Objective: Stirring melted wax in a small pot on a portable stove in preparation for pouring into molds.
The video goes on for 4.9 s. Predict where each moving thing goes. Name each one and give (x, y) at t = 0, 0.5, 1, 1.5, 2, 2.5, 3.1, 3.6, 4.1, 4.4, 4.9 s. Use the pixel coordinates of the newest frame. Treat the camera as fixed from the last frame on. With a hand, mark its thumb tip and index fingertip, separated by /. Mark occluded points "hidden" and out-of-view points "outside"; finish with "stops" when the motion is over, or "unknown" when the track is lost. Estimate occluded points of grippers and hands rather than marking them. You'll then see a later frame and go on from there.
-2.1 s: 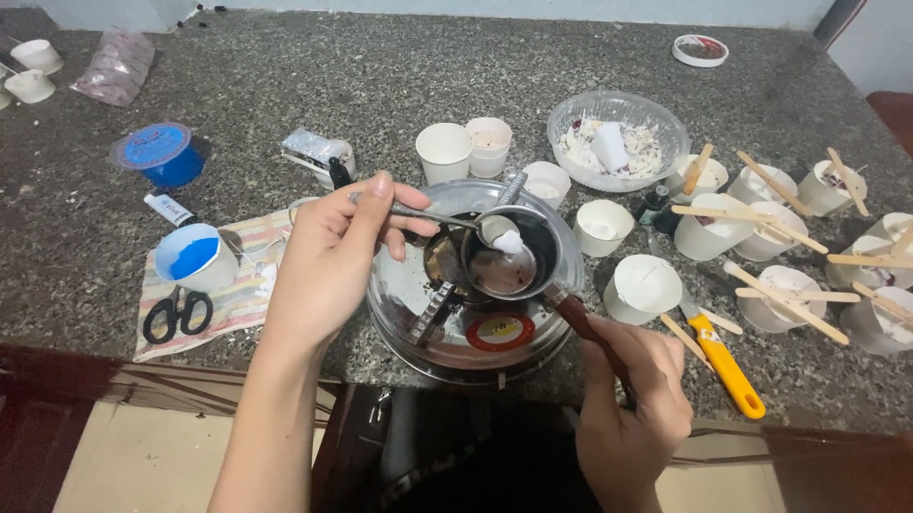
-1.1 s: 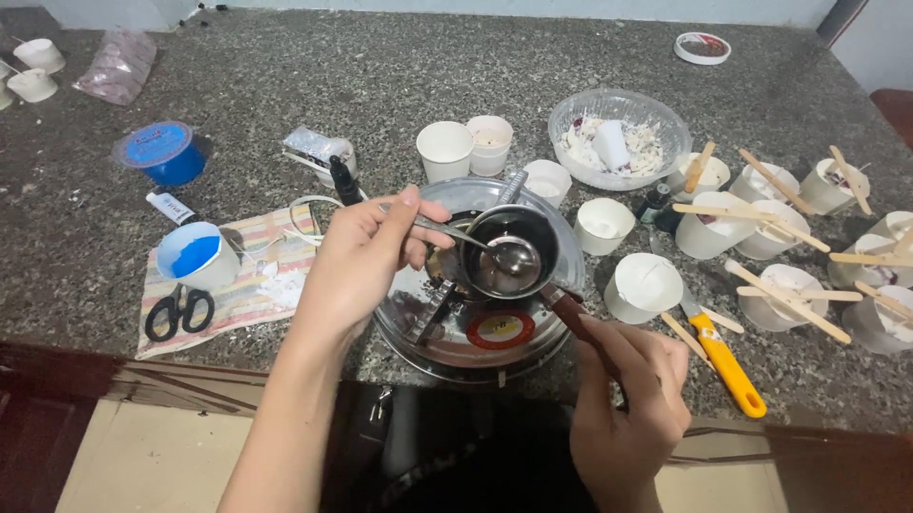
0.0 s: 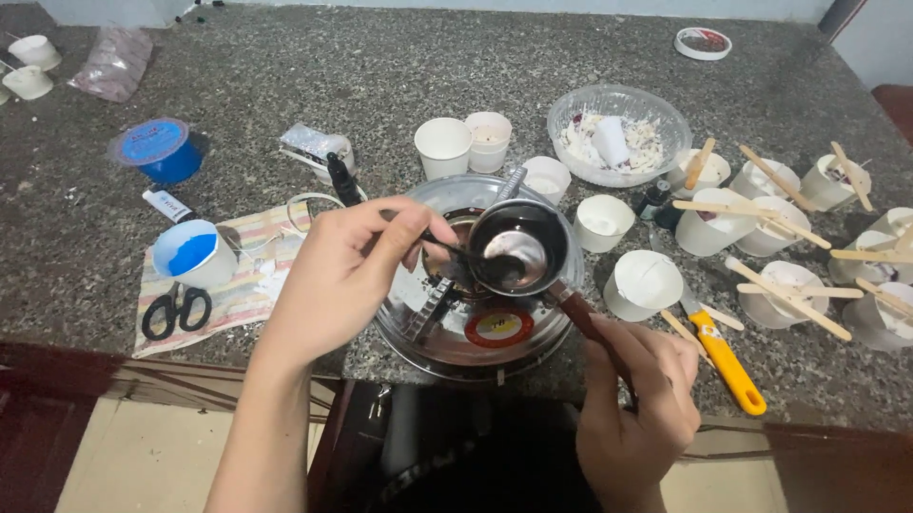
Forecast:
metal spoon: (454, 248) (450, 233) (454, 229) (438, 217) (458, 224) (452, 247) (435, 208) (457, 264) (454, 242) (455, 241) (453, 223)
left hand: (427, 205)/(458, 245) (408, 188)/(441, 223) (393, 177)/(429, 210) (384, 174)/(429, 206) (420, 208)/(448, 227) (419, 199)/(450, 233) (361, 162)/(414, 191) (433, 230)/(459, 260) (425, 209)/(449, 238) (424, 195)/(450, 227) (387, 174)/(431, 203)

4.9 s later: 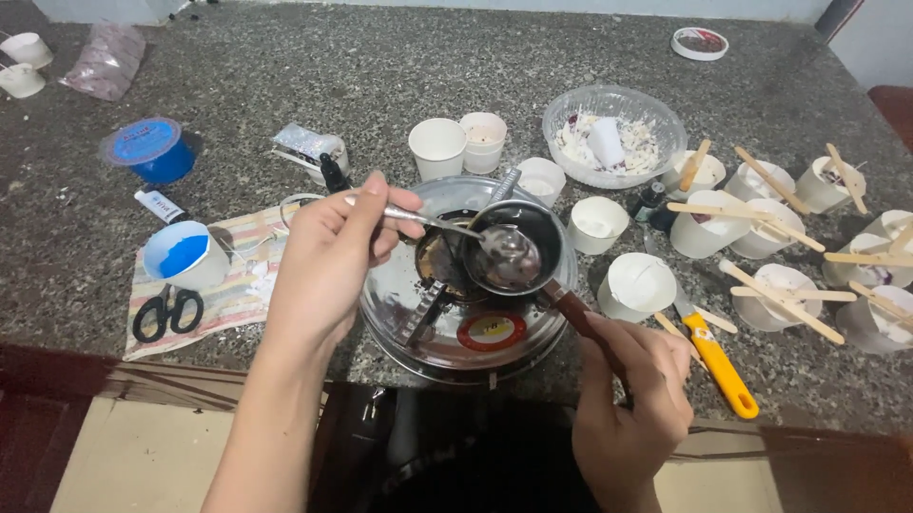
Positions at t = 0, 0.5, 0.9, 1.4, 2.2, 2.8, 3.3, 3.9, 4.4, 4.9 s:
metal spoon: (445, 225) (438, 234) (463, 268) (442, 242) (423, 209) (444, 246) (434, 247) (438, 224) (450, 246) (463, 239)
left hand: (378, 175)/(423, 204) (387, 200)/(429, 216) (430, 232)/(457, 264) (399, 189)/(433, 230) (338, 163)/(400, 191) (408, 216)/(440, 237) (400, 193)/(434, 236) (366, 168)/(413, 202) (403, 210)/(444, 238) (411, 207)/(445, 239)

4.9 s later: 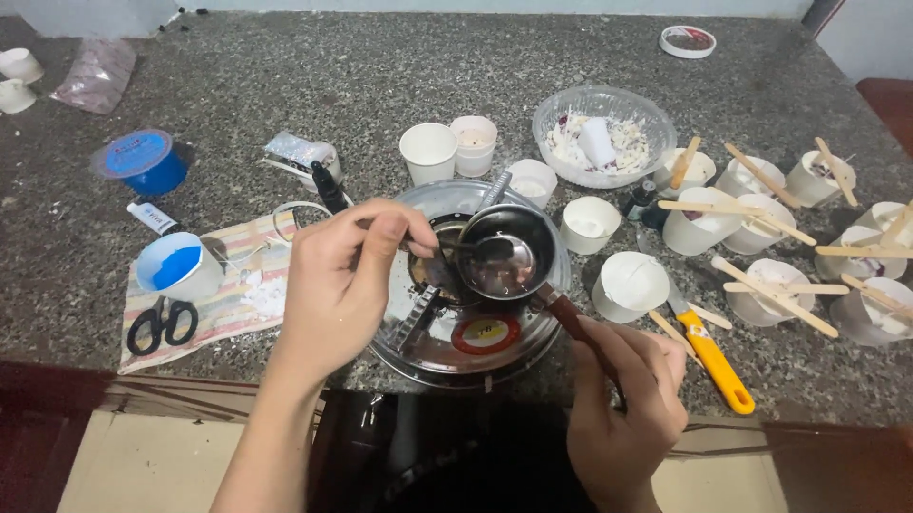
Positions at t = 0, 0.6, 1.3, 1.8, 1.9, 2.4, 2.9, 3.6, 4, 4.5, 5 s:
small metal pot with wooden handle: (508, 265) (508, 266) (503, 265) (498, 269) (500, 270) (502, 271) (491, 277) stops
metal spoon: (449, 245) (452, 267) (447, 247) (443, 246) (440, 234) (474, 270) (460, 286) (462, 278) (434, 268) (438, 258) (446, 260)
left hand: (396, 214)/(432, 245) (414, 231)/(442, 266) (414, 233)/(442, 248) (386, 190)/(425, 227) (368, 184)/(414, 214) (456, 267)/(465, 264) (442, 241)/(452, 289) (444, 237)/(464, 281) (410, 233)/(425, 275) (388, 261)/(407, 280) (403, 255)/(428, 274)
right hand: (579, 340)/(586, 323) (581, 340)/(585, 326) (574, 338)/(581, 321) (570, 346)/(577, 328) (571, 347)/(579, 332) (575, 346)/(580, 328) (563, 348)/(568, 332) (563, 347)/(568, 330) (561, 346)/(568, 330) (565, 348)/(570, 330) (568, 348)/(572, 331)

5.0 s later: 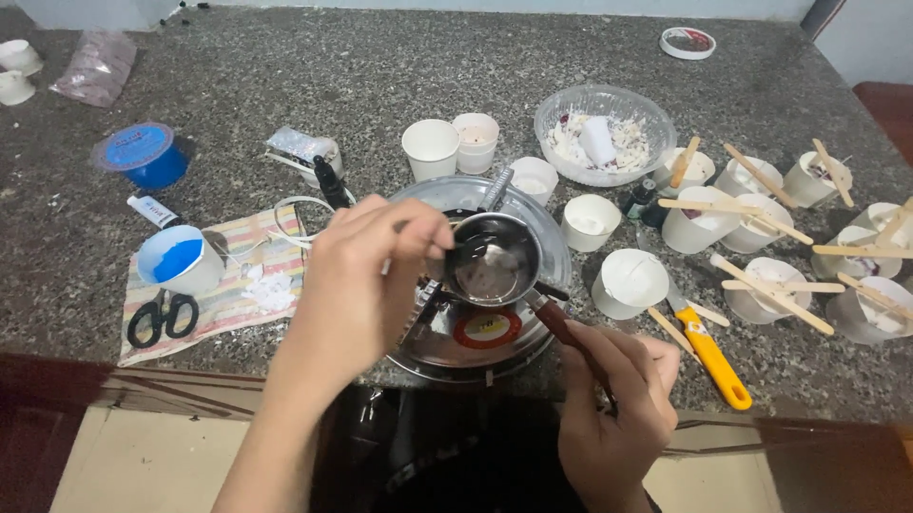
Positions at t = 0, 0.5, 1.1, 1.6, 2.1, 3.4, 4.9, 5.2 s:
small metal pot with wooden handle: (495, 271) (496, 269) (515, 254) (470, 242) (465, 250) (462, 248) (469, 252) (469, 255)
metal spoon: (449, 254) (451, 250) (471, 252) (434, 248) (433, 252) (432, 240) stops
left hand: (407, 248)/(431, 267) (403, 244)/(438, 261) (425, 240)/(457, 257) (415, 222)/(435, 248) (423, 231)/(441, 253) (426, 222)/(441, 242) (424, 227)/(429, 252) (419, 224)/(425, 252)
right hand: (569, 343)/(573, 326) (569, 341)/(574, 325) (585, 326)/(590, 315) (534, 307)/(535, 293) (521, 311)/(522, 295) (518, 308)/(521, 292) (523, 315)/(528, 300) (518, 319)/(522, 301)

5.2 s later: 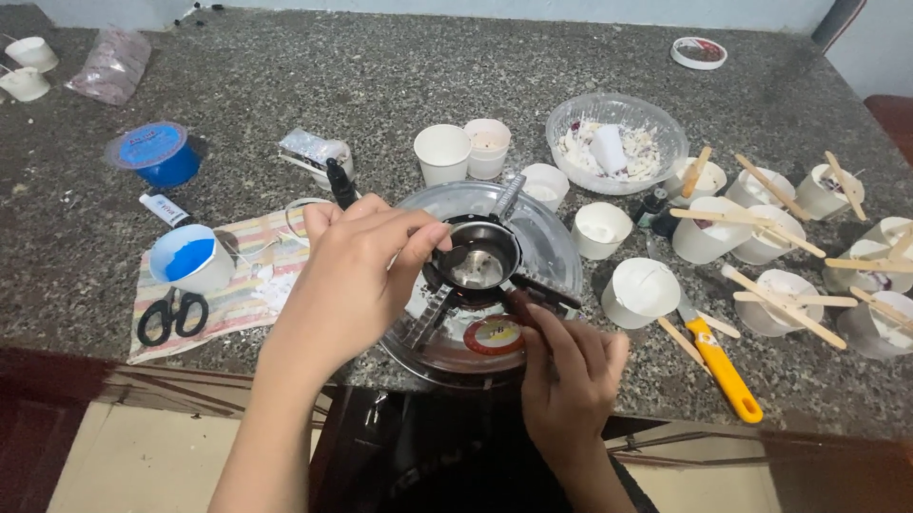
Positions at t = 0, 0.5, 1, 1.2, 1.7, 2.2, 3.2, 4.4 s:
small metal pot with wooden handle: (481, 264) (479, 263) (472, 255) (469, 253) (469, 254) (466, 253) (465, 248) (464, 245)
metal spoon: (444, 254) (443, 252) (438, 246) (436, 246) (434, 244) (434, 242) (432, 239) (439, 237)
left hand: (435, 232)/(440, 261) (435, 233)/(442, 259) (423, 224)/(434, 252) (421, 226)/(432, 251) (419, 223)/(433, 244) (418, 224)/(431, 247) (416, 220)/(429, 245) (429, 219)/(447, 240)
right hand: (529, 329)/(534, 311) (542, 337)/(542, 305) (534, 331)/(538, 303) (528, 324)/(531, 296) (525, 323)/(530, 294) (517, 321)/(520, 290) (517, 322)/(520, 287) (523, 329)/(539, 301)

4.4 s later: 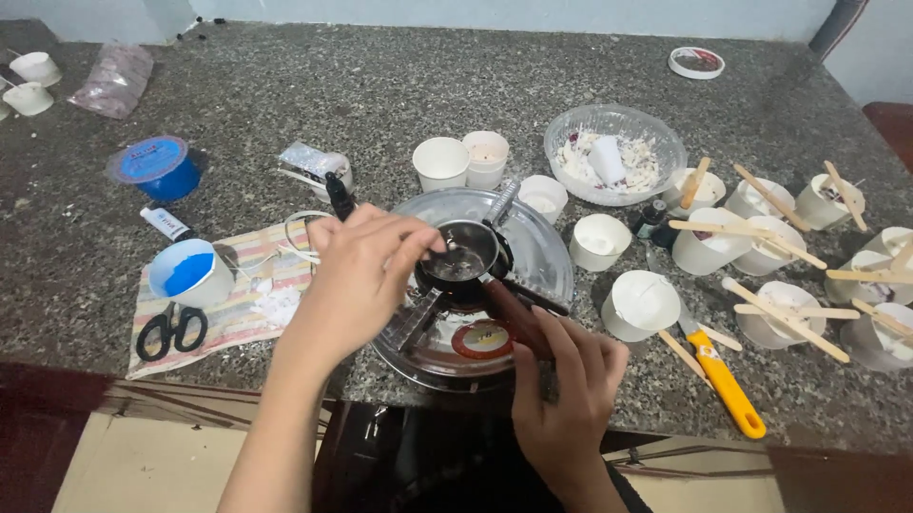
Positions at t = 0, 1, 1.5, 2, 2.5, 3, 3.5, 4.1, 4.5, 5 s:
metal spoon: (438, 252) (435, 254) (438, 253) (437, 254) (424, 251) (433, 253) (435, 260) (418, 254) (421, 252) (432, 259)
left hand: (428, 235)/(447, 254) (426, 228)/(440, 267) (422, 240)/(445, 252) (411, 226)/(438, 266) (403, 220)/(424, 253) (411, 223)/(438, 251) (412, 229)/(436, 264) (392, 217)/(414, 257) (402, 218)/(421, 257) (412, 227)/(436, 260)
right hand: (523, 343)/(539, 316) (527, 352)/(552, 333) stops

